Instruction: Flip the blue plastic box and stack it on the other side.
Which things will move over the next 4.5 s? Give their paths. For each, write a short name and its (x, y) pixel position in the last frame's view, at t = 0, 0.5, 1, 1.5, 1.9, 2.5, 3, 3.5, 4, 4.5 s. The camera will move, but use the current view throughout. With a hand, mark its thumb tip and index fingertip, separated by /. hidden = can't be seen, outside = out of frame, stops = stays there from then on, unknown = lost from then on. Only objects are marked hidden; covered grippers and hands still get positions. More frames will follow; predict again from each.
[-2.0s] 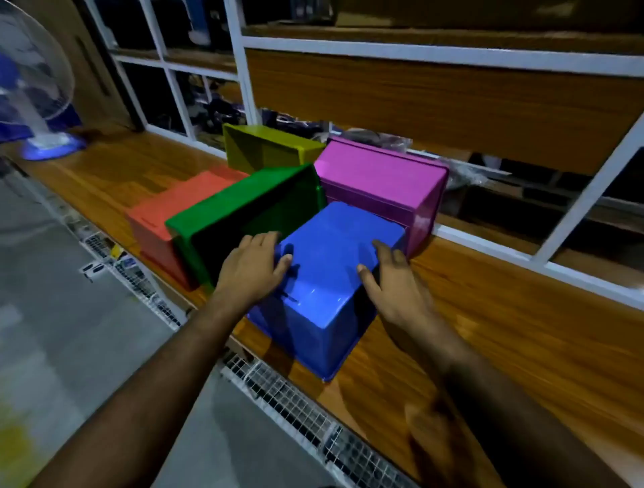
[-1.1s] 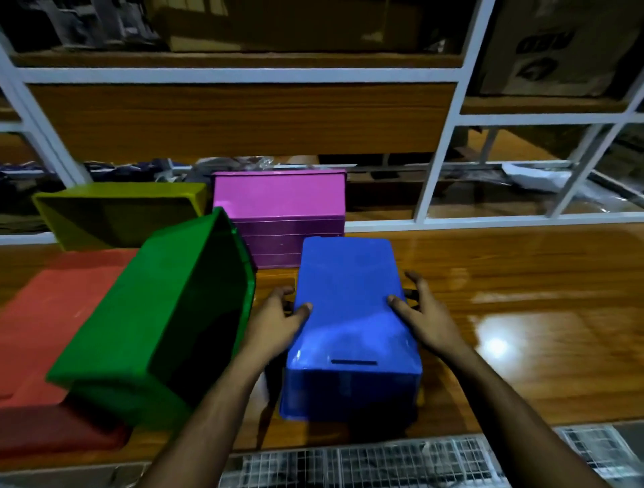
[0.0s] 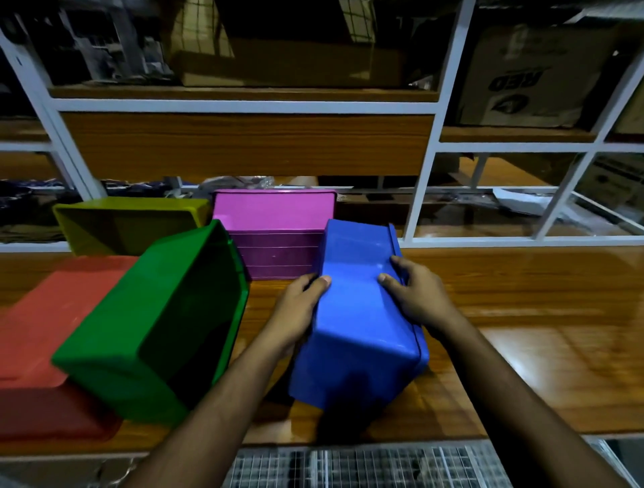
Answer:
blue plastic box: (357, 317) (374, 331) (331, 326) (336, 329) (352, 348) (359, 357) (351, 331) (349, 339) (400, 338) outside
left hand: (332, 278)/(335, 283) (333, 303)/(325, 274) (288, 268)/(298, 277) (276, 315)/(282, 312) (344, 301)/(355, 275) (338, 286)/(333, 282) (301, 299)/(296, 306) (288, 315)/(300, 306) (334, 303)/(349, 288) (599, 393)/(623, 384)
right hand: (379, 277)/(392, 256) (377, 280)/(389, 252) (383, 314)/(395, 306) (385, 311)/(388, 302) (383, 294)/(378, 287) (386, 289)/(379, 272) (403, 309)/(422, 289) (405, 315)/(395, 312) (481, 336)/(462, 321) outside

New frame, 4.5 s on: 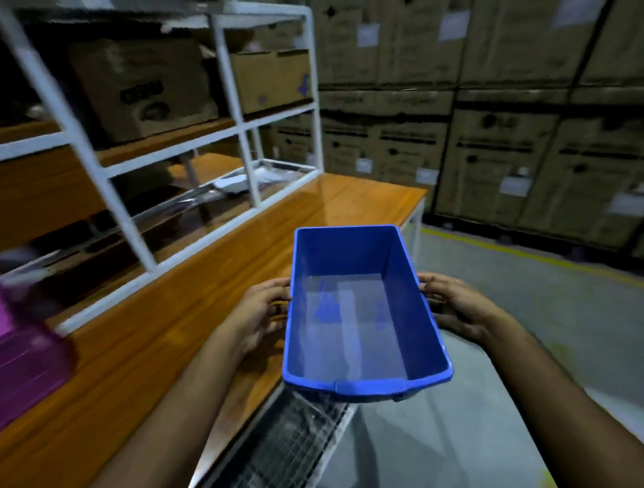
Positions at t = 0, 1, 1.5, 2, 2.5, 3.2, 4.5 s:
blue plastic box: (357, 312) (484, 254) (415, 214) (344, 215) (337, 229) (342, 222) (342, 221)
left hand: (291, 298)/(301, 282) (471, 201)/(476, 196) (422, 167)/(424, 160) (382, 161)/(382, 153) (375, 172)/(369, 167) (379, 170)/(371, 166) (383, 168)/(373, 166)
right hand: (418, 290)/(404, 279) (567, 208)/(556, 201) (479, 157)/(471, 153) (409, 146)/(402, 147) (397, 155)/(390, 157) (403, 149)/(397, 151) (406, 149)/(400, 151)

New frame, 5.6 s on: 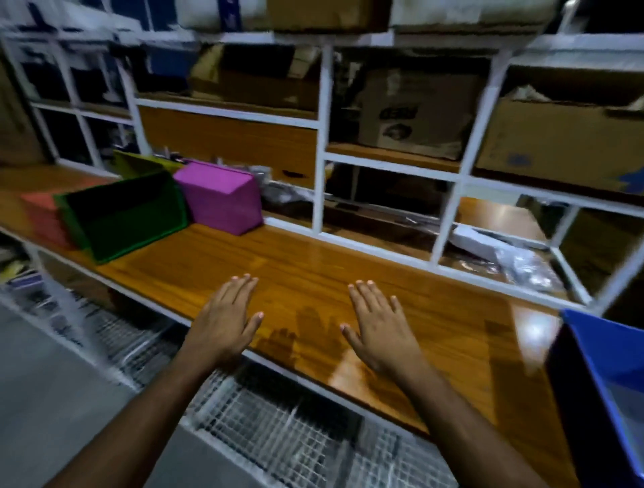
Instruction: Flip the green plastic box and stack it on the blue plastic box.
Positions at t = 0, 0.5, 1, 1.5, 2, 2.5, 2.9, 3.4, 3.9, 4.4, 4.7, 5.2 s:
green plastic box: (126, 214) (126, 214) (126, 214) (135, 220) (165, 241) (164, 249) (155, 277) (169, 251) (169, 244) (176, 252) (184, 285) (165, 481)
left hand: (264, 307)/(255, 274) (102, 268)/(93, 243) (70, 208)/(73, 186) (76, 178)/(79, 178) (94, 216)/(101, 217) (121, 209)/(133, 199) (139, 215)/(147, 215) (131, 201)/(133, 201) (118, 206)/(117, 207) (129, 213)/(140, 207) (143, 234)/(163, 230) (171, 356)/(193, 364)
right hand: (341, 318)/(352, 279) (156, 269)/(170, 241) (118, 218)/(133, 201) (119, 217)/(136, 221) (152, 228)/(163, 228) (161, 219)/(172, 214) (154, 230)/(159, 224) (159, 225)/(174, 213) (160, 228)/(166, 229) (155, 243)/(158, 234) (147, 292)/(165, 273) outside

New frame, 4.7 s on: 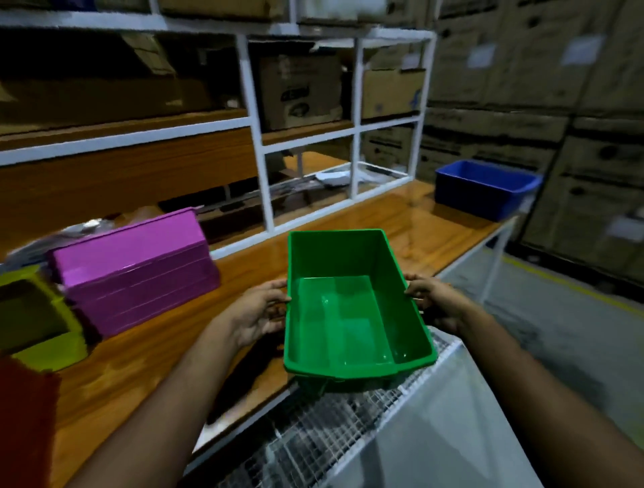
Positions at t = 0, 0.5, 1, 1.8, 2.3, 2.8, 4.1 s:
green plastic box: (350, 307) (565, 294) (639, 259) (609, 160) (539, 147) (517, 150) (509, 168)
left hand: (290, 302)/(299, 282) (495, 271)/(505, 258) (575, 236)/(587, 232) (566, 150)/(567, 146) (511, 139)/(511, 132) (493, 147)/(492, 140) (488, 180)/(478, 177)
right hand: (406, 297)/(388, 281) (635, 302)/(627, 285) outside outside/(636, 144) (553, 133)/(544, 131) (523, 135)/(514, 135) (507, 160)/(497, 154)

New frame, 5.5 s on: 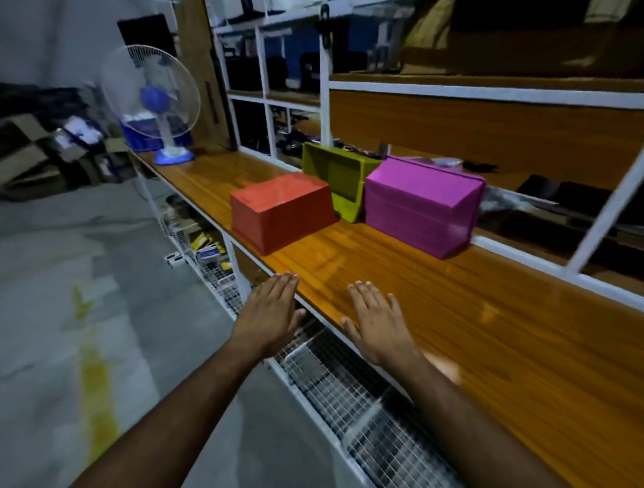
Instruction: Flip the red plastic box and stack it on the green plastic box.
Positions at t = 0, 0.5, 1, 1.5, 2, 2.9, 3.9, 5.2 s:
red plastic box: (282, 209) (282, 209) (283, 212) (311, 234) (341, 248) (343, 247) (326, 248) (335, 245)
left hand: (306, 306)/(297, 271) (282, 211)/(281, 189) (263, 189)/(264, 182) (284, 207)/(293, 197) (302, 217)/(312, 210) (306, 209)/(319, 190) (284, 209)/(292, 208) (303, 202)/(302, 206)
right hand: (342, 314)/(352, 281) (302, 234)/(313, 216) (274, 203)/(284, 193) (304, 218)/(314, 217) (339, 224)/(355, 224) (344, 210)/(349, 212) (335, 237)/(346, 240) (334, 232)/(351, 223)

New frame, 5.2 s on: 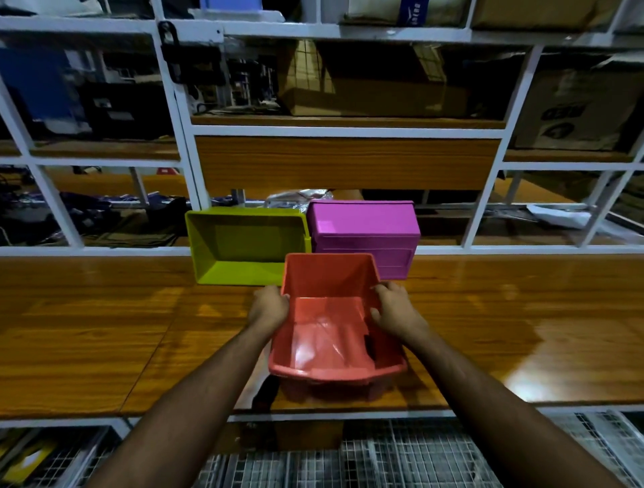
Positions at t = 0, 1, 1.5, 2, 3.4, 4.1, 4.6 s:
red plastic box: (333, 322) (381, 331) outside outside outside outside outside
left hand: (287, 294)/(279, 300) (326, 307)/(342, 296) (550, 352)/(574, 345) outside outside outside outside
right hand: (372, 310)/(374, 290) (447, 342)/(438, 321) outside outside outside outside outside

